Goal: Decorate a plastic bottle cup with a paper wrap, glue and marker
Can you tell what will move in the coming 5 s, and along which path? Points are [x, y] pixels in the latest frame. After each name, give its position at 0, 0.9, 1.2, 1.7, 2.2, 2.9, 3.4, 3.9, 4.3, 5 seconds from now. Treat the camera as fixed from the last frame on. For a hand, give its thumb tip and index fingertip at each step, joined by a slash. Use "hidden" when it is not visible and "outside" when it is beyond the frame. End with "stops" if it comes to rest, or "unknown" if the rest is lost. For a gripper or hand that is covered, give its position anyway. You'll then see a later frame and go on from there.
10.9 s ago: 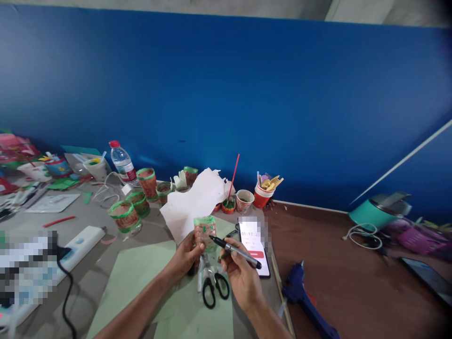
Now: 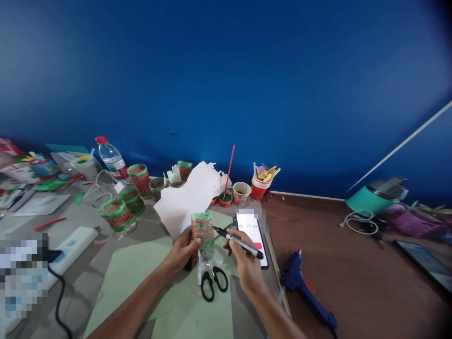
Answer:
plastic bottle cup with green and red paper wrap: [203, 231] [199, 227] [201, 229] [188, 222] [169, 214] [173, 215] [188, 223] [196, 227] [185, 219] [195, 225]
black and silver marker: [239, 242] [225, 251] [229, 245] [220, 252] [213, 282] [207, 285] [203, 281] [202, 286] [202, 272] [197, 252]
black marker cap: [189, 264] [192, 258] [195, 256] [194, 248] [184, 240] [183, 242] [190, 249] [196, 255] [197, 244] [199, 234]
left hand: [201, 238]/[201, 235] [195, 237]/[201, 233] [195, 238]/[202, 227] [182, 230]/[194, 231] [160, 217]/[177, 220] [163, 217]/[179, 224] [176, 225]/[191, 233] [187, 228]/[196, 239] [180, 227]/[188, 226] [199, 239]/[192, 225]
right hand: [232, 238]/[228, 234] [219, 257]/[222, 233] [220, 253]/[227, 229] [212, 265]/[213, 240] [204, 299]/[193, 286] [200, 299]/[188, 286] [195, 291]/[184, 268] [194, 286]/[182, 263] [202, 281]/[189, 265] [224, 250]/[218, 230]

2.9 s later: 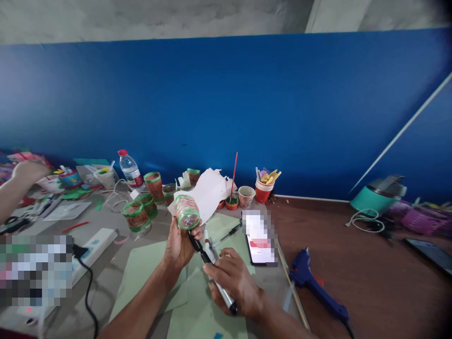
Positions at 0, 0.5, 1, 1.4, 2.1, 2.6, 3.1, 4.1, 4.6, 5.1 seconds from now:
plastic bottle cup with green and red paper wrap: [186, 212] [200, 219] [207, 222] [197, 217] [206, 222] [213, 226] [219, 232] [225, 231] [227, 234] [224, 231]
black and silver marker: [218, 282] [214, 281] [213, 286] [214, 274] [207, 251] stops
black marker cap: [194, 242] [201, 249] [207, 255] [208, 246] [210, 232] stops
left hand: [178, 214]/[192, 220] [190, 219]/[203, 228] [199, 223]/[207, 234] [193, 223]/[200, 223] [210, 234]/[203, 222] [214, 244]/[207, 220] [215, 255]/[209, 219] [194, 228]/[196, 231] [185, 221]/[189, 223] [184, 220]/[188, 222]
right hand: [214, 284]/[203, 271] [208, 281]/[198, 257] [207, 279]/[196, 255] [214, 274]/[201, 259] [233, 244]/[227, 226] [229, 244]/[227, 227] [223, 252]/[230, 221] [228, 246]/[237, 224] [228, 247]/[238, 223] [235, 247]/[238, 228]

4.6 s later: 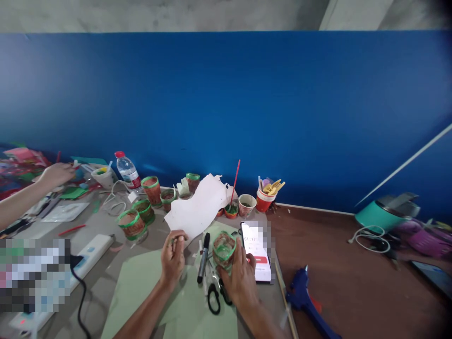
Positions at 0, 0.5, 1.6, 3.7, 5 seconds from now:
black-handled scissors: [215, 287] [215, 287] [212, 291] [226, 276] [266, 241]
light green paper sheet: [145, 290] [145, 290] [145, 290] [196, 253] [226, 250]
left hand: [181, 236]/[185, 237] [180, 235]/[184, 237] [153, 267]/[158, 262] [187, 238]/[192, 236] [171, 258]/[200, 234]
right hand: [224, 262]/[237, 238] [232, 264]/[236, 244] [217, 298]/[213, 287] [226, 295]/[215, 260] [258, 246]/[246, 235]

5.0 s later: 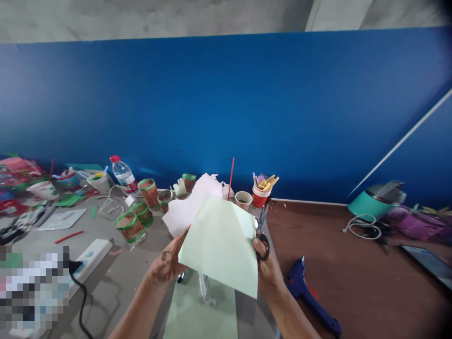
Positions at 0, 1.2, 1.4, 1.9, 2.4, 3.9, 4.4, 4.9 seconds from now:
black-handled scissors: [261, 234] [218, 276] [216, 277] [216, 277] [220, 270] [223, 267] [222, 267] [234, 259]
light green paper sheet: [222, 244] [175, 212] [176, 214] [178, 213] hidden [188, 218] stops
left hand: [169, 255]/[197, 231] [182, 227]/[191, 232] [185, 230]/[193, 235] [184, 230]/[191, 232] unknown
right hand: [253, 238]/[242, 229] [210, 286]/[208, 267] [209, 288]/[206, 271] [210, 287]/[207, 269] [212, 279]/[210, 264] [214, 272]/[212, 259] [214, 273]/[212, 260] [227, 264]/[224, 250]

